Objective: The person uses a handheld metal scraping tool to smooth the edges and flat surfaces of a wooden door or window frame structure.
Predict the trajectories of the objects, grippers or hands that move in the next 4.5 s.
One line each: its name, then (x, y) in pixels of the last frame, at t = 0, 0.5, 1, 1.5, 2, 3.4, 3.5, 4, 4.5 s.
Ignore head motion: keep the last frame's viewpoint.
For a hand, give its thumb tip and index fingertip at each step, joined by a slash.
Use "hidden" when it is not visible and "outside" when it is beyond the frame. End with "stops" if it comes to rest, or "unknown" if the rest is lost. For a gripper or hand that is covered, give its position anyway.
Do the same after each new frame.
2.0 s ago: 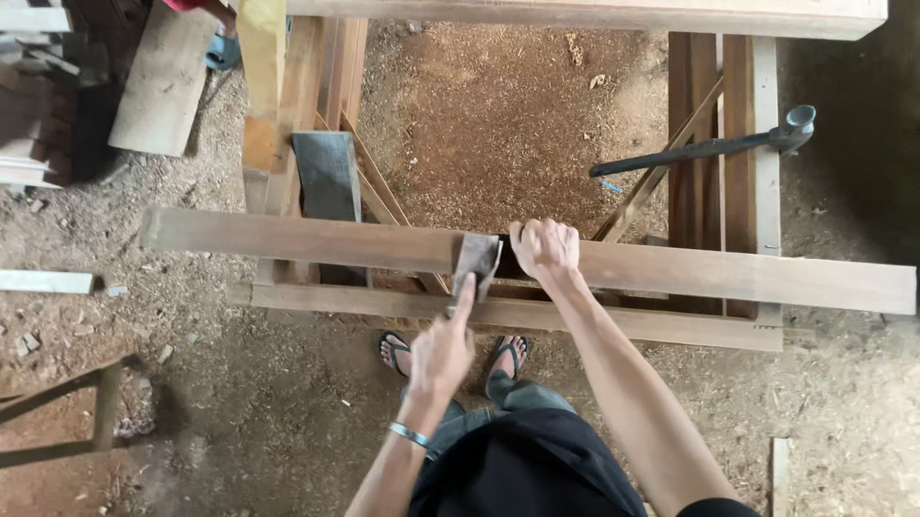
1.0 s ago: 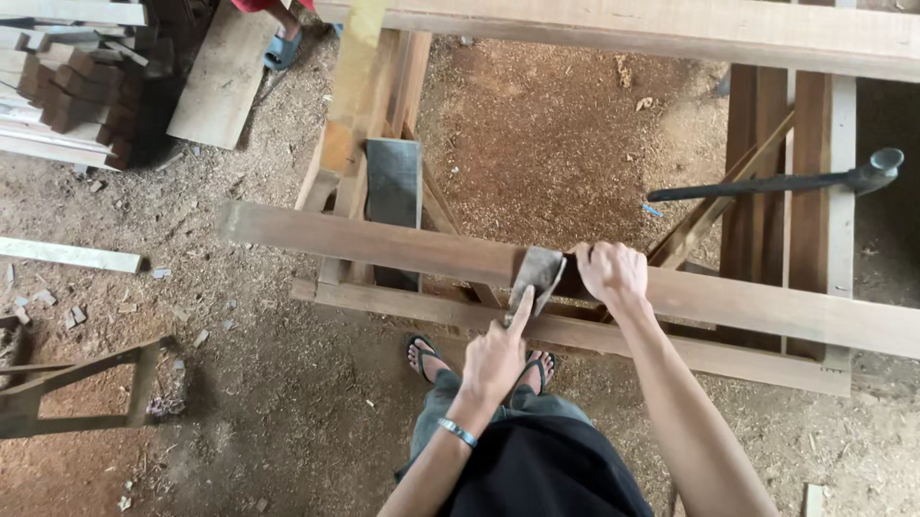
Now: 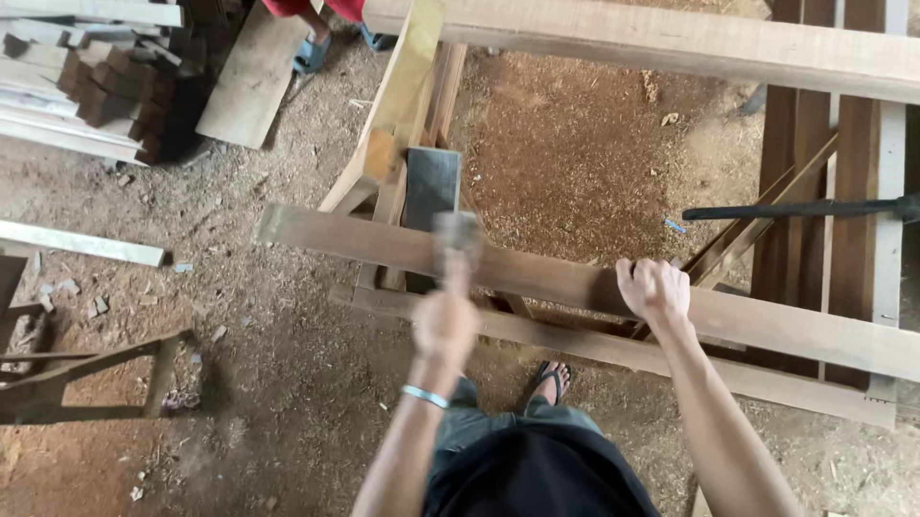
handheld metal scraping tool: (456, 256) (347, 250) (354, 266) (428, 256) (505, 273) (295, 223) (316, 220) (328, 229) (343, 247)
long reddish-brown wooden plank: (632, 296) (630, 295) (633, 295) (632, 290) (638, 292) (624, 280) (623, 277) (630, 273) (624, 280)
left hand: (451, 288)/(450, 300) (391, 298)/(371, 269) (392, 317)/(369, 274) (423, 308)/(424, 281) (464, 305)/(470, 265) (317, 273)/(296, 229) (316, 271)/(298, 228) (322, 269)/(308, 227) (328, 283)/(320, 238)
right hand: (621, 260)/(638, 287) (621, 261)/(639, 290) (625, 261)/(641, 288) (623, 256)/(639, 285) (631, 255)/(645, 283) (613, 251)/(629, 252) (616, 250)/(629, 254) (620, 248)/(636, 252) (612, 250)/(625, 250)

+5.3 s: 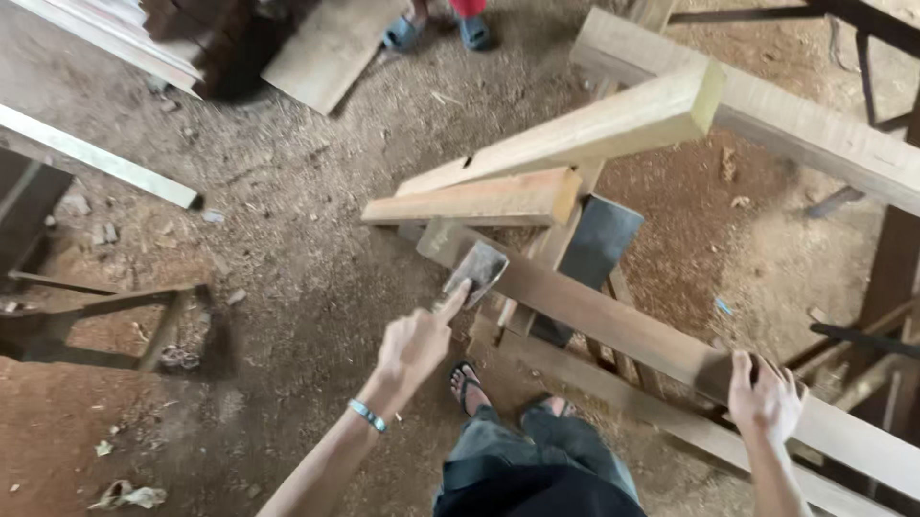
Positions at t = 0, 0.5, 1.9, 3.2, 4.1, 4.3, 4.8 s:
handheld metal scraping tool: (469, 279) (476, 270) (463, 262) (474, 256) (445, 254) (437, 258) (492, 253)
left hand: (427, 299)/(436, 262) (433, 308)/(431, 268) (436, 294)/(436, 245) (466, 305)/(463, 249) (432, 299)/(439, 247) (428, 301)/(426, 252) (470, 310)/(479, 255)
right hand: (739, 343)/(751, 346) (747, 350)/(760, 352) (740, 350)/(750, 355) (733, 345)/(748, 345) (686, 357)/(709, 353) (674, 369)/(705, 375) (680, 385)/(719, 364)

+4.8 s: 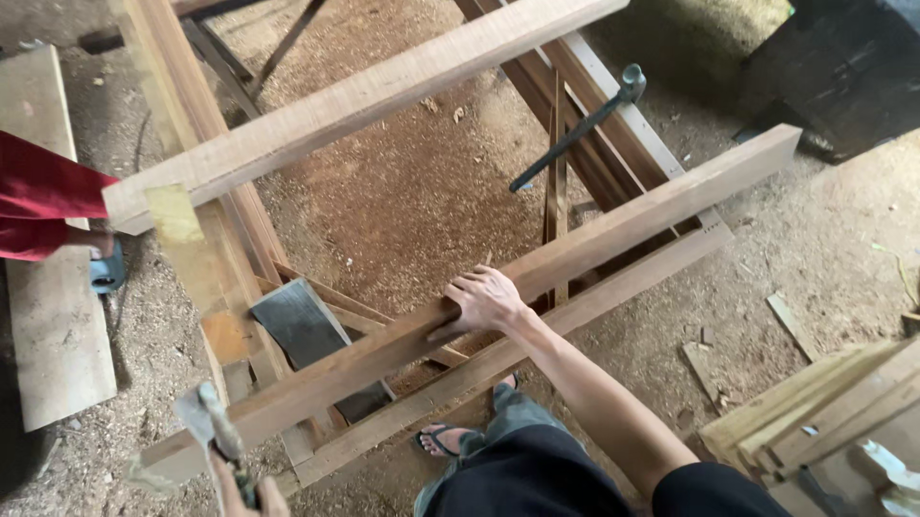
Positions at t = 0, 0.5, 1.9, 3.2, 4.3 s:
handheld metal scraping tool: (216, 431) (308, 365) (473, 330) (491, 320) (625, 223)
long reddish-brown wooden plank: (496, 294) (489, 298) (490, 301) (490, 301) (480, 305)
left hand: (253, 484)/(200, 449) (345, 416)/(308, 380) (490, 400)/(451, 347) (483, 355)/(501, 325) (450, 338)/(421, 321)
right hand: (438, 349)/(456, 298) (440, 345)/(456, 302) (493, 336)/(479, 347) (509, 373)/(516, 319) (650, 273)/(622, 224)

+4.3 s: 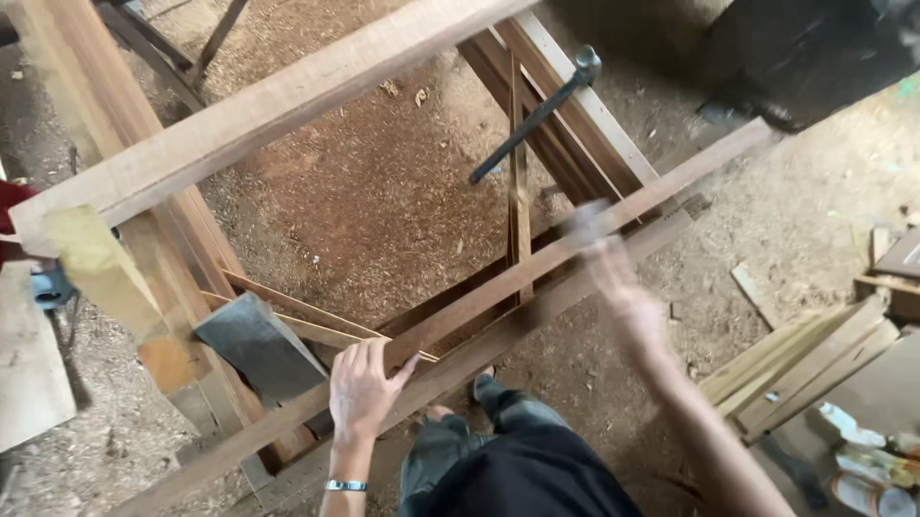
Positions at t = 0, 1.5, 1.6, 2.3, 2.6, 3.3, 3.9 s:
handheld metal scraping tool: (592, 237) (645, 205) (533, 263) (562, 238) (507, 276) (660, 198) (719, 171)
long reddish-brown wooden plank: (448, 320) (422, 333) stops
right hand: (620, 289)/(589, 238) (594, 234)/(600, 208) (528, 289)/(515, 266) (575, 254)/(545, 232) (545, 283)/(511, 244) (652, 241)/(643, 210) (671, 205)/(670, 176)

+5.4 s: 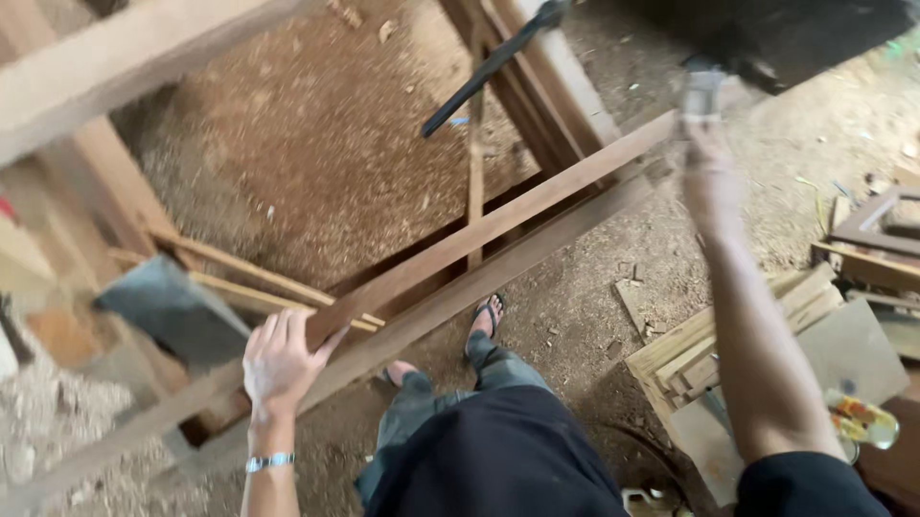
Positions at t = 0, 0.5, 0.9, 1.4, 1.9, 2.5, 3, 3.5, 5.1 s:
handheld metal scraping tool: (701, 103) (741, 93) (759, 100) (738, 77) (682, 110) (729, 81) (718, 82) (658, 109) (656, 124)
long reddish-brown wooden plank: (359, 302) (364, 300) (355, 302) (351, 300) (347, 316) (339, 307) (337, 298) (348, 312) (340, 312)
left hand: (344, 333)/(312, 315) (340, 335)/(309, 317) (341, 333)/(313, 315) (338, 330)/(313, 315) (336, 335)/(313, 320) (325, 334)/(301, 321) (326, 334)/(303, 317) (335, 332)/(310, 317) (327, 335)/(299, 322)
right hand: (655, 157)/(635, 126) (706, 115)/(695, 99) (801, 105)/(769, 82) (704, 127)/(704, 98) (696, 137)/(689, 93) (700, 118)/(693, 120) (678, 123)/(687, 112) (636, 162)/(634, 133) (748, 140)/(695, 110)

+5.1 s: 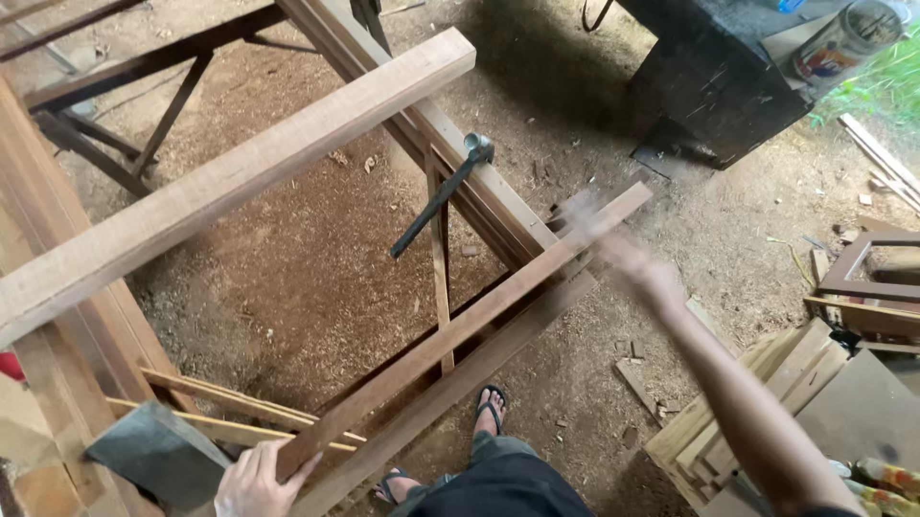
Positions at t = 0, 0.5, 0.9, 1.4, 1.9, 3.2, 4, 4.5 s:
handheld metal scraping tool: (586, 221) (607, 199) (500, 280) (590, 211) (504, 321) (629, 203) (601, 213) (561, 227)
long reddish-brown wooden plank: (322, 429) (304, 435) (312, 435) (302, 443) (307, 444) (310, 435) (301, 439) (291, 462)
left hand: (310, 456)/(281, 446) (302, 461)/(269, 451) (301, 468)/(264, 456) (301, 472)/(266, 457) (300, 471)/(265, 458) (299, 470)/(269, 457) (294, 465)/(263, 448) (289, 472)/(255, 458)
right hand: (666, 226)/(615, 207) (599, 215)/(587, 214) (555, 288)/(526, 254) (605, 251)/(612, 249) (573, 289)/(580, 287) (638, 225)/(640, 213) (635, 252)/(607, 220) (581, 268)/(559, 230)

